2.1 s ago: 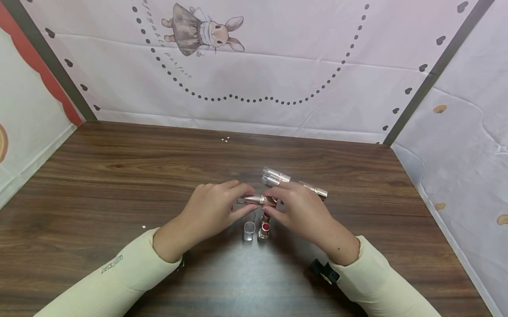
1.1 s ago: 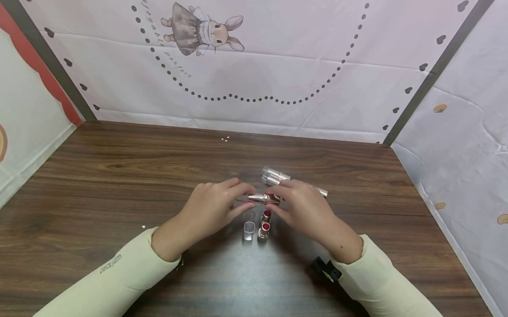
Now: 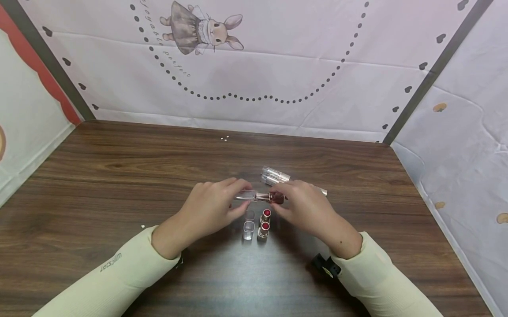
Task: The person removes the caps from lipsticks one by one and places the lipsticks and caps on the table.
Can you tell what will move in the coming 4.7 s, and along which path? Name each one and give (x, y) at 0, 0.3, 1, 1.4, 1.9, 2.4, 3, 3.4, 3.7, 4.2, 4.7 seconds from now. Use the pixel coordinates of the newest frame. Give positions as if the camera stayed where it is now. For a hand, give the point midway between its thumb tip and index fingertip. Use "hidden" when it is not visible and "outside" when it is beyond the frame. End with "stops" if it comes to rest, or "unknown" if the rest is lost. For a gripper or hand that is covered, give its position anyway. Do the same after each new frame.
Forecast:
clear lipstick cap: (245, 195) (245, 196) (246, 195) (245, 197) (242, 199) (242, 201) (243, 205) (249, 205) stops
left hand: (239, 195) (240, 194) (240, 195) (238, 195) (236, 196) (235, 200) (234, 206) (237, 209) stops
right hand: (260, 201) (260, 201) (260, 202) (258, 202) (258, 206) (259, 212) stops

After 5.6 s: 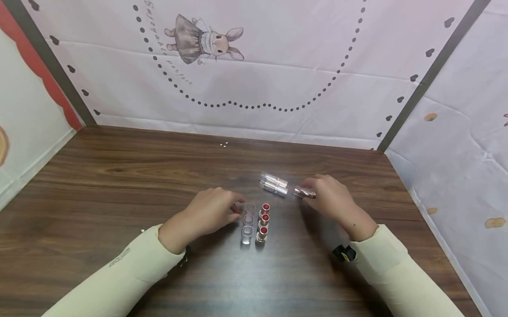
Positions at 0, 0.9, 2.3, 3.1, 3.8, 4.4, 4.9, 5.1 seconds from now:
red lipstick in metallic tube: (306, 193) (307, 194) (272, 199) (265, 201) stops
clear lipstick cap: (295, 190) (296, 190) (256, 197) (250, 200) stops
left hand: (233, 210) (229, 209) (247, 198) (244, 202) stops
right hand: (292, 193) (298, 198) (256, 202) stops

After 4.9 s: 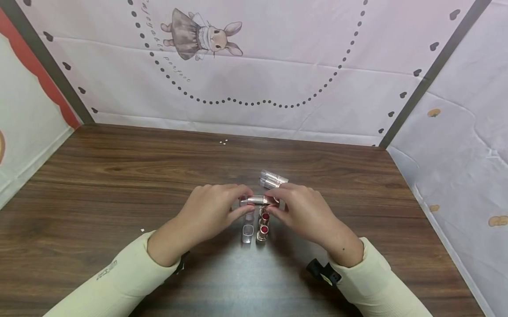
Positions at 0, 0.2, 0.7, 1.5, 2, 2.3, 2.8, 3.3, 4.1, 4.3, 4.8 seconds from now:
red lipstick in metallic tube: (266, 201) (265, 200) (266, 200) (268, 198) (268, 198) (270, 197) (271, 196) (272, 196) (275, 189) (273, 191) (270, 195)
clear lipstick cap: (250, 201) (250, 200) (250, 200) (247, 198) (247, 197) (246, 197) (246, 196) (245, 196) (240, 187) (240, 187) (243, 193)
left hand: (243, 202) (243, 202) (243, 202) (240, 201) (240, 199) (240, 198) (239, 198) (240, 196) (232, 189) (231, 189) (233, 196)
right hand: (255, 205) (255, 204) (254, 204) (258, 202) (259, 203) (261, 202) (262, 200) (263, 199) (263, 197) (263, 200) (259, 202)

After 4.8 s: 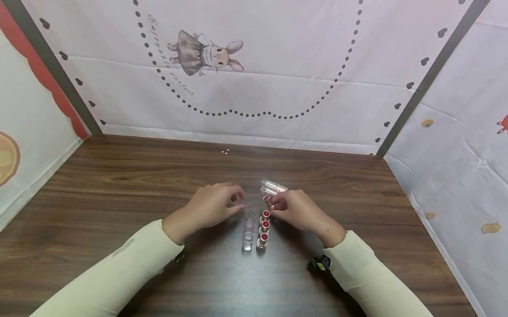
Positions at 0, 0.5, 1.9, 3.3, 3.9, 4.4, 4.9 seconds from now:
red lipstick in metallic tube: (272, 191) (272, 191) (272, 191) (275, 195) (274, 196) (276, 194) (271, 204)
clear lipstick cap: (265, 188) (265, 188) (265, 188) (265, 192) (263, 194) (264, 191) (256, 202)
left hand: (234, 203) (236, 210) (241, 212) (221, 202) (224, 206) (226, 202) (234, 203)
right hand: (260, 209) (260, 213) (258, 215) (272, 198) (270, 200) (272, 200) (265, 209)

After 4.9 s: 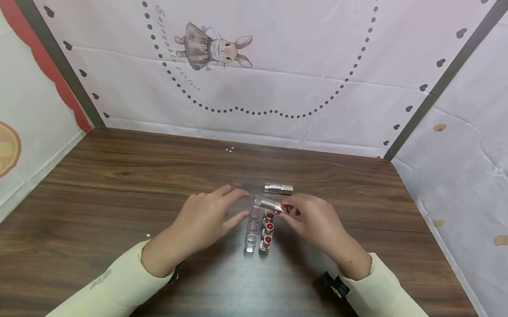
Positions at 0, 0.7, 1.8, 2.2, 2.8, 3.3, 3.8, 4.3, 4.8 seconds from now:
red lipstick in metallic tube: (278, 207) (270, 221) (269, 225) stops
clear lipstick cap: (262, 203) (254, 219) (253, 225) stops
left hand: (239, 204) (250, 218) (249, 225) stops
right hand: (270, 211) (265, 225) (260, 229) stops

